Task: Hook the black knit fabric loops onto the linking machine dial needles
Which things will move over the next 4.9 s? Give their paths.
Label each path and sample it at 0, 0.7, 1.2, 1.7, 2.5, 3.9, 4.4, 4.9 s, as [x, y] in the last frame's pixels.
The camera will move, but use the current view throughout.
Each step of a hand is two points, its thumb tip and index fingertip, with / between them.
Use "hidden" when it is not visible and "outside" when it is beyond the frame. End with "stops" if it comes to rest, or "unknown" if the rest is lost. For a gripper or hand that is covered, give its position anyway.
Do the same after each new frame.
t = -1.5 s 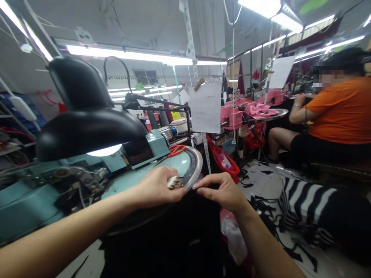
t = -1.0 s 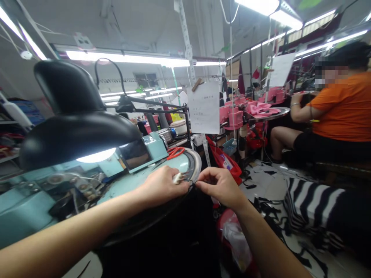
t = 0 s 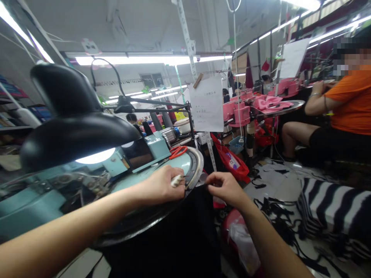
white-handled pronged transfer tool: [177, 181] [178, 180] [125, 247] outside hidden hidden hidden hidden
black knit fabric panel: [171, 243] [171, 239] [129, 276] outside outside outside outside outside
round linking machine needle dial: [152, 185] [152, 185] [136, 200] [139, 197] stops
left hand: [182, 192]/[174, 193] [187, 186]/[181, 189] [169, 195]/[152, 195] outside outside [71, 249]/[98, 247] [64, 256]/[102, 255] [57, 261]/[92, 262]
right hand: [203, 190]/[205, 188] [202, 178]/[204, 177] unknown

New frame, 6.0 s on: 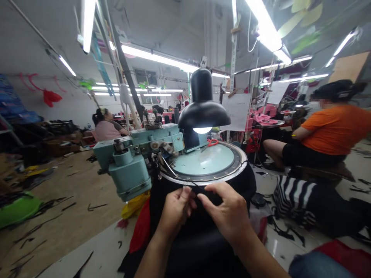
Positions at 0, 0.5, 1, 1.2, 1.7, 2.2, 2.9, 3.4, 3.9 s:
white-handled pronged transfer tool: [187, 188] [196, 187] [196, 196] [199, 196] [198, 195] [203, 196] [206, 197] [208, 196] [220, 198]
black knit fabric panel: [196, 228] [211, 218] [211, 227] [214, 228] [222, 220] [217, 224] [222, 221] [225, 218] [224, 222]
left hand: [193, 186]/[195, 198] [199, 186]/[197, 197] [200, 191]/[204, 201] [202, 190]/[206, 201] [207, 194]/[205, 203] [202, 186]/[206, 183] [205, 191]/[204, 207] [216, 192]/[215, 204] [216, 184]/[217, 181]
right hand: [205, 189]/[205, 190] [224, 193]/[223, 194] [214, 190]/[211, 189] [215, 186]/[214, 190] [263, 202]/[261, 203] [227, 196]/[219, 189] [223, 185]/[220, 187] [236, 185]/[234, 185] [232, 182]/[231, 184]

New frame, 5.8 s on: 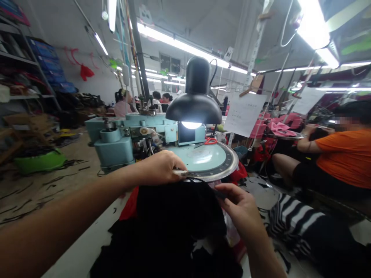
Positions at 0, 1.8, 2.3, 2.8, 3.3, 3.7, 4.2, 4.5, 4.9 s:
white-handled pronged transfer tool: [180, 173] hidden [195, 164] [199, 164] [200, 165] [203, 164] [205, 163] [205, 163] [150, 186]
black knit fabric panel: [177, 216] [181, 212] [182, 210] [184, 210] [185, 210] [186, 210] [188, 208] [187, 208] [166, 216]
right hand: [212, 193]/[211, 187] [210, 185]/[209, 183] [211, 184]/[208, 183] [211, 185]/[210, 183] [216, 183]/[213, 182] [217, 182]/[214, 182] [219, 180]/[214, 183] [217, 179]/[214, 187] [184, 200]/[183, 192]

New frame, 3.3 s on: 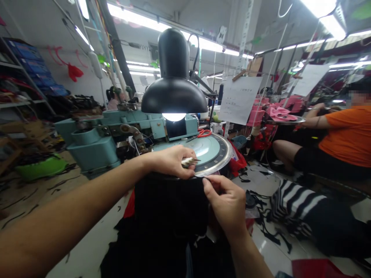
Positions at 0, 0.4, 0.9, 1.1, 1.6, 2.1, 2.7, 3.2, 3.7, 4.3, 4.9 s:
white-handled pronged transfer tool: [189, 162] [192, 160] [194, 160] [194, 159] [127, 192] [147, 193] [150, 201] [152, 198] [148, 196] [158, 194] [161, 187]
black knit fabric panel: [172, 212] [174, 212] [175, 211] [175, 210] [149, 222] [140, 230] [139, 230] [141, 227] [141, 228] [157, 223] [162, 219]
left hand: [190, 174]/[189, 173] [195, 172]/[192, 170] [200, 172]/[191, 168] [201, 171]/[192, 168] [145, 177]/[145, 177] [151, 181]/[156, 179] [157, 183]/[160, 179] [155, 184]/[160, 182] [153, 184]/[157, 182] [158, 188]/[162, 204] [167, 185]/[172, 198]
right hand: [206, 180]/[203, 179] [207, 179]/[205, 179] [209, 177]/[204, 180] [208, 175]/[205, 184] [172, 201]/[171, 192] [166, 191]/[164, 186] [170, 185]/[170, 192] [173, 191]/[170, 188] [168, 192]/[165, 188] [175, 185]/[172, 188] [185, 190]/[184, 188]

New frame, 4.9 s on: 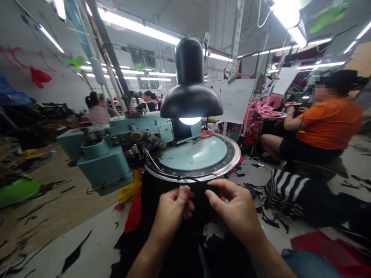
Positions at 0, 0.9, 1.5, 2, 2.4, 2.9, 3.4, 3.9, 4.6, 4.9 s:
white-handled pronged transfer tool: [184, 189] [191, 188] [193, 189] [196, 199] [200, 195] [196, 195] [197, 195] [200, 193] [187, 194] [191, 197]
black knit fabric panel: [194, 220] [197, 217] [201, 218] [193, 223] [191, 226] [189, 226] [191, 226] [191, 225] [187, 224] [186, 228]
left hand: [192, 186]/[195, 199] [199, 185]/[200, 198] [202, 186]/[203, 201] [195, 185]/[198, 181] [200, 181]/[201, 179] [196, 184]/[198, 178] [197, 183]/[201, 182] [200, 183]/[202, 180] [191, 182]/[194, 179] [191, 184]/[196, 182]
right hand: [211, 188]/[208, 187] [213, 182]/[211, 183] [212, 182]/[210, 183] [210, 185]/[207, 184] [209, 183]/[207, 184] [210, 183]/[208, 185] [209, 184]/[207, 185] [211, 183]/[207, 184] [205, 182]/[202, 184] [203, 184]/[201, 188]

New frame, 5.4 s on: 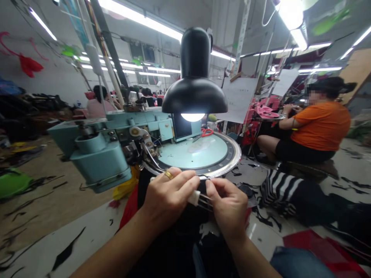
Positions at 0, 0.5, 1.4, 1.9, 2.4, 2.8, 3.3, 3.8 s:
white-handled pronged transfer tool: [197, 199] [198, 196] [197, 181] [122, 234] outside outside outside [158, 257]
black knit fabric panel: [187, 228] [185, 224] [180, 221] [174, 247] [207, 251] [181, 226] [177, 214] [173, 201]
left hand: [196, 182]/[199, 178] [199, 182]/[202, 180] [206, 177]/[197, 176] [158, 223]/[152, 211] outside outside/[208, 271] [158, 267]/[155, 263] [170, 249]/[170, 250]
right hand: [209, 181]/[206, 184] [211, 181]/[207, 183] [216, 195]/[210, 192] outside unknown

